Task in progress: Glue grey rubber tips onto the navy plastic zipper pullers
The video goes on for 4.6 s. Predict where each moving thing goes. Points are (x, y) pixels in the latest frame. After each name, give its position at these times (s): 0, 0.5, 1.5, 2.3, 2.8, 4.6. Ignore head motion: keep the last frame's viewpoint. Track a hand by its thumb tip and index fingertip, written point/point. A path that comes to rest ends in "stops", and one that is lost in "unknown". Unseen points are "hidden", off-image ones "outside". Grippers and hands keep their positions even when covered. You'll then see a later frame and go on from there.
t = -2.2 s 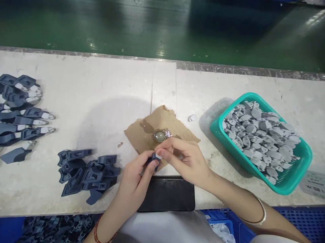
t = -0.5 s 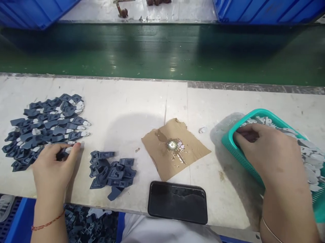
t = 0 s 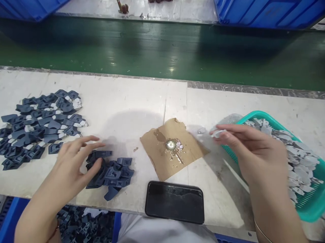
navy zipper puller: (103, 154) (99, 147) (163, 164) (166, 164) (165, 165) hidden
grey rubber tip: (218, 134) (182, 143) (173, 143) (177, 157) (172, 158) hidden
left hand: (102, 156)/(104, 148) (109, 151)/(107, 145) (167, 166)/(165, 161) (170, 165)/(174, 159) (169, 166)/(175, 161) unknown
right hand: (217, 132)/(217, 128) (180, 141)/(183, 150) (174, 144)/(177, 154) (173, 151)/(183, 164) (169, 155)/(179, 168) (241, 132)/(244, 131)

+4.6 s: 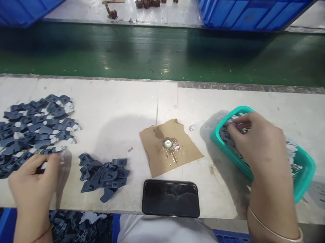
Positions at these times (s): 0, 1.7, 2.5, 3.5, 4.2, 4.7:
navy zipper puller: hidden (136, 182) (158, 165) (161, 161) (161, 162) (163, 165)
grey rubber tip: hidden (168, 141) (170, 141) (171, 151) (168, 154) (168, 152)
right hand: (229, 127)/(231, 125) (170, 142)/(173, 149) (171, 141)/(174, 148) (173, 148)/(173, 154) (167, 154)/(169, 160) (157, 175)/(158, 146)

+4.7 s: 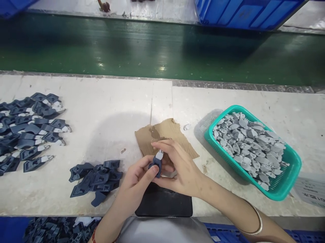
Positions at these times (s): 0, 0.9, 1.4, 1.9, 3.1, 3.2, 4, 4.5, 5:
navy zipper puller: (156, 167) (104, 189) (67, 175) (42, 165) stops
grey rubber tip: (159, 155) (107, 184) hidden hidden (52, 154) stops
navy zipper puller: (112, 164) (112, 164) (112, 164) (112, 164) (105, 159) (121, 167) (149, 165) (153, 160) (151, 159)
grey rubber tip: hidden hidden hidden hidden (176, 140) (176, 140) (168, 143) (171, 141) (164, 153)
left hand: (159, 163)/(167, 162) (119, 176)/(126, 204) unknown
right hand: (150, 177)/(150, 148) (174, 168)/(165, 154) (221, 129)/(218, 126) (218, 131)/(218, 132) (175, 140)/(171, 134) (173, 141)/(171, 138) (168, 145)/(162, 145) (170, 144)/(167, 142) (165, 153)/(165, 154)

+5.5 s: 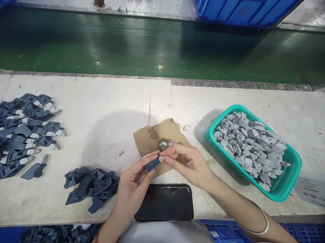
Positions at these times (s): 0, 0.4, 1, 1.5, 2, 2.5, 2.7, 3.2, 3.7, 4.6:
navy zipper puller: (152, 165) (151, 166) (151, 168) (138, 183) (24, 183) (29, 165) (30, 159) stops
grey rubber tip: (161, 159) (162, 160) (160, 165) (148, 189) (36, 175) (42, 157) (44, 151) stops
navy zipper puller: hidden hidden hidden hidden hidden hidden hidden (101, 185) (121, 177) (154, 163)
grey rubber tip: hidden hidden hidden hidden hidden (213, 139) (194, 145) (179, 146) (170, 143) (165, 146)
left hand: (155, 167)/(160, 157) (156, 168)/(157, 153) (155, 169)/(156, 164) (152, 188)/(150, 183) (51, 170)/(49, 178) unknown
right hand: (161, 158)/(160, 161) (161, 162)/(158, 161) (162, 166)/(160, 169) (217, 132)/(212, 135) (220, 135)/(215, 135) (211, 139)/(211, 129) (194, 143)/(191, 140) (179, 142)/(178, 143) (170, 143)/(171, 146) (166, 147)/(163, 152)

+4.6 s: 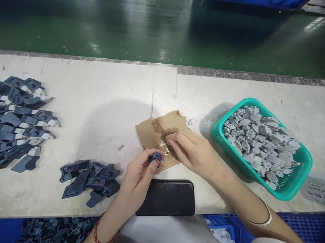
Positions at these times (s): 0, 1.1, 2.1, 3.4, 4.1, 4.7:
navy zipper puller: (156, 158) (157, 158) (162, 172) (20, 188) (38, 168) (48, 156)
grey rubber tip: (168, 141) (162, 154) (163, 156) hidden hidden (55, 144)
grey rubber tip: hidden hidden hidden hidden (227, 130) (189, 138)
left hand: (158, 157)/(164, 156) (159, 156)/(167, 160) (164, 163)/(175, 166) (52, 168)/(51, 180) (85, 162)/(86, 150) (107, 176)/(110, 161)
right hand: (170, 142)/(166, 147) (166, 149)/(161, 154) (159, 173)/(154, 151) (225, 131)/(222, 137) (230, 120)/(225, 122) (187, 140)/(184, 137)

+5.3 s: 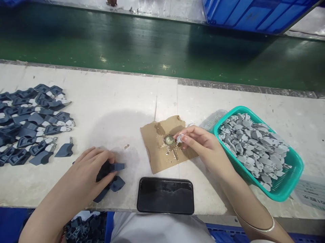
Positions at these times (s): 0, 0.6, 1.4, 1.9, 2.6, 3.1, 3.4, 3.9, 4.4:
navy zipper puller: (116, 167) (158, 168) (163, 160) (165, 160) (160, 158) (162, 162) (163, 162) (163, 164) (162, 170)
grey rubber tip: (180, 138) (172, 139) (177, 141) (176, 149) (177, 148) (171, 153) (170, 154) (171, 158) (171, 164)
left hand: (117, 168)/(113, 167) (161, 169)/(160, 166) (166, 159)/(162, 159) (167, 162)/(172, 156) (163, 160)/(167, 157) (165, 163)/(174, 159) (165, 164)/(173, 161) (165, 163)/(160, 176) (169, 168)/(159, 182)
right hand: (180, 135)/(179, 138) (173, 141)/(172, 144) (179, 137)/(178, 138) (178, 145)/(178, 146) (178, 146)/(178, 147) (174, 150)/(173, 152) (172, 153)/(175, 157) (173, 156)/(177, 162) (171, 160)/(179, 174)

